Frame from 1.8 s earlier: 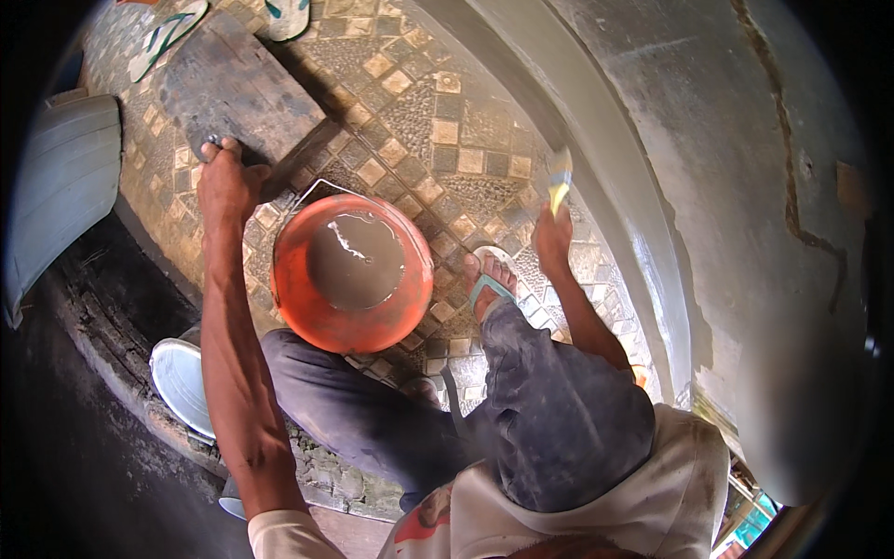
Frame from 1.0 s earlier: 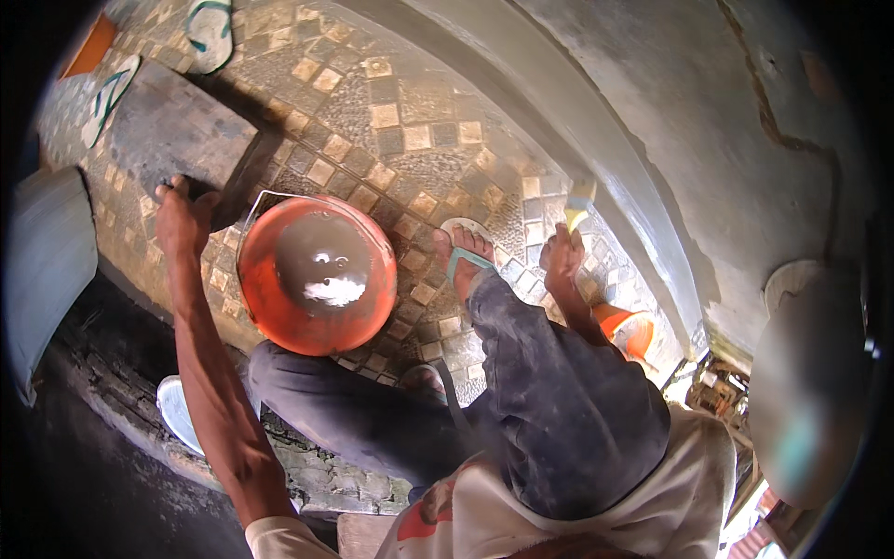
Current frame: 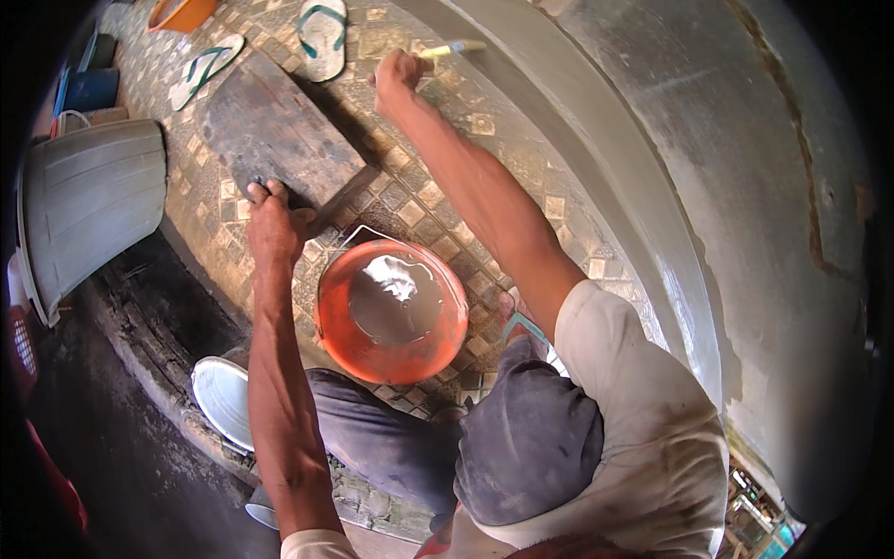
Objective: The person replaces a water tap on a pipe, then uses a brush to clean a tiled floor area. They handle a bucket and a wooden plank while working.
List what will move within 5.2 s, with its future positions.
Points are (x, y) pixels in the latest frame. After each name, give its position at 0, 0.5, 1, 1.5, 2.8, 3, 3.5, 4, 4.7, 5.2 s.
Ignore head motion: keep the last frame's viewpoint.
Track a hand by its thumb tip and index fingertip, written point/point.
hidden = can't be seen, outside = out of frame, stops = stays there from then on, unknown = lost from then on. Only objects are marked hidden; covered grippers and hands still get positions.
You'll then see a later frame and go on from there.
yellow-handled paintbrush: (448, 49) (472, 55) (463, 92) (505, 108) (697, 369) (719, 378) (708, 298) (622, 93) (559, 29) (632, 250)
left hand: (306, 216)/(274, 183) (312, 211)/(278, 177) (306, 209)/(274, 178) (302, 216)/(270, 185) (277, 196)/(257, 173) (277, 198)/(259, 174) (276, 205)/(265, 191) (299, 208)/(272, 175) (306, 210)/(276, 178) (314, 200)/(283, 174)
right hand: (398, 54)/(417, 57) (459, 75)/(468, 78) (460, 114)/(463, 116) (499, 131)/(504, 130) (697, 395)/(697, 391) (726, 391)/(726, 391) (722, 295)/(721, 297) (618, 56)/(625, 64) (592, 28)/(586, 34) (667, 288)/(666, 274)

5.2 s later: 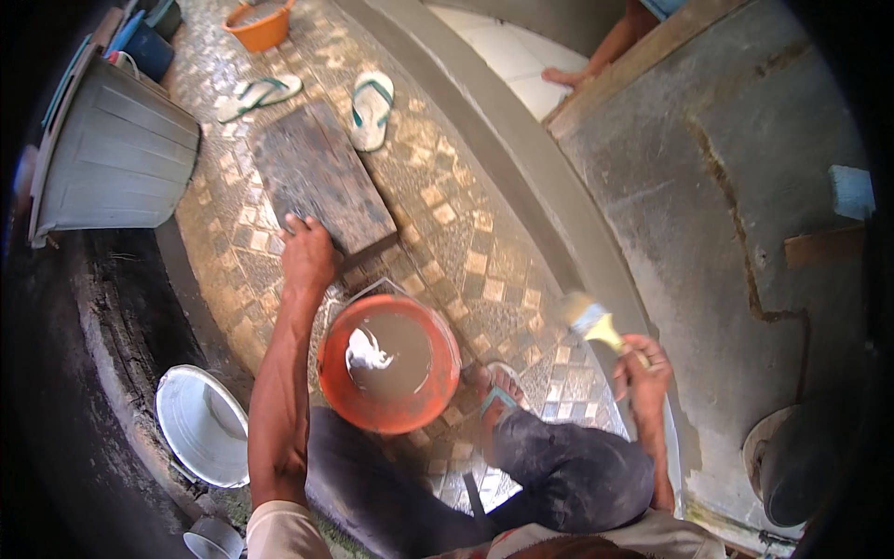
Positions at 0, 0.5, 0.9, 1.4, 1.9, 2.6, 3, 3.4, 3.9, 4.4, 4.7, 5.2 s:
yellow-handled paintbrush: (595, 324) (391, 355) (408, 362) (429, 369) stops
left hand: (328, 253)/(305, 222) (331, 237)/(316, 212) (324, 235)/(310, 211) (336, 236)/(316, 208) (319, 366)/(286, 337) outside/(379, 545) outside outside outside outside outside (240, 546)/(224, 514)
right hand: (625, 350)/(623, 340) (407, 362)/(412, 353) (423, 356)/(423, 340) (493, 389)/(493, 367) (541, 505)/(526, 491) (537, 500)/(539, 485) (540, 522)/(548, 508) outside/(555, 534) outside/(588, 550) (646, 550)/(640, 541) outside/(613, 555) outside/(599, 554)

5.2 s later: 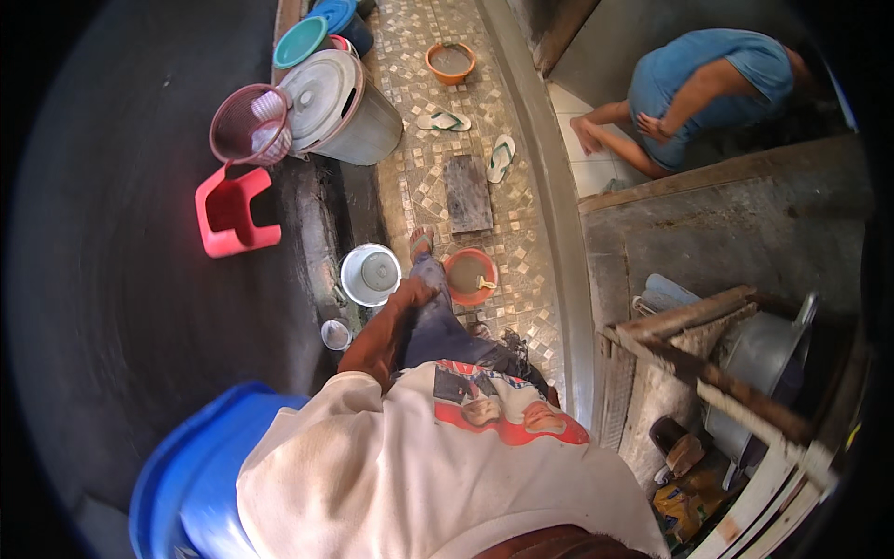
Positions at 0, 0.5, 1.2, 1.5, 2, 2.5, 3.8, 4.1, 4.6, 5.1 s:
left hand: (438, 288)/(420, 288) (358, 255)/(349, 258) (355, 207)/(354, 209) (359, 193)/(356, 197) (377, 100)/(365, 108) (377, 76)/(372, 77) (383, 83)/(382, 78) (409, 68)/(405, 67) (395, 65)/(396, 64) (394, 65)/(396, 63)
right hand: (512, 387)/(515, 388) (516, 287)/(517, 287) (480, 259)/(478, 266) (482, 255)/(482, 248) (495, 194)/(496, 191) (490, 171)/(489, 175) (419, 184)/(418, 188) (427, 169)/(426, 175) (435, 159)/(434, 163) (435, 164)/(433, 165)

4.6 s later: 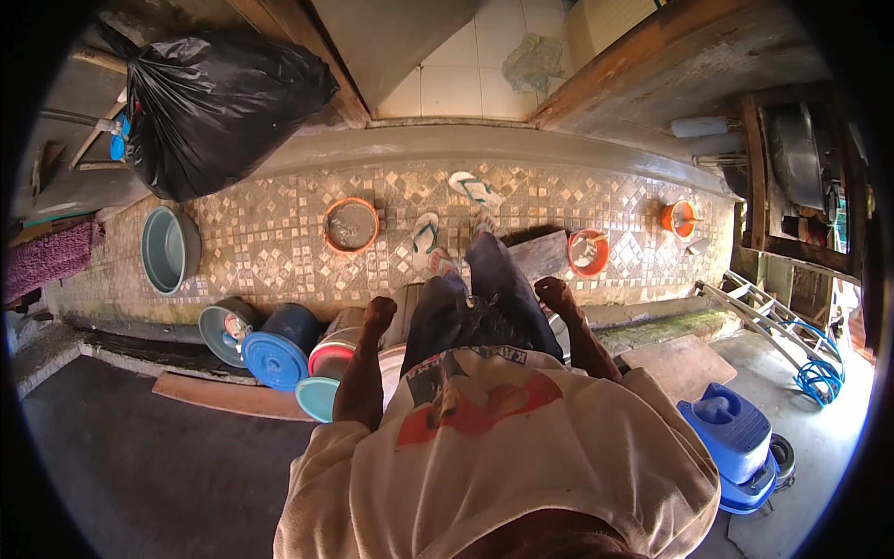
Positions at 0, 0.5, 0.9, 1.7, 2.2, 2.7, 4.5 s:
yellow-handled paintbrush: (591, 242) (591, 242) (591, 242) (591, 242) (591, 242) (591, 242) (590, 215)
left hand: (395, 310)/(394, 309) (404, 316)/(400, 312) (448, 293)/(436, 297) (308, 123)/(300, 103) (293, 80)/(264, 93) (286, 82)/(259, 101) (339, 65)/(332, 55)
right hand: (536, 289)/(535, 288) (532, 286)/(530, 286) (517, 279)/(519, 272) (558, 237)/(556, 239) (565, 227)/(571, 234) (550, 212)/(558, 217) (582, 205)/(584, 206)

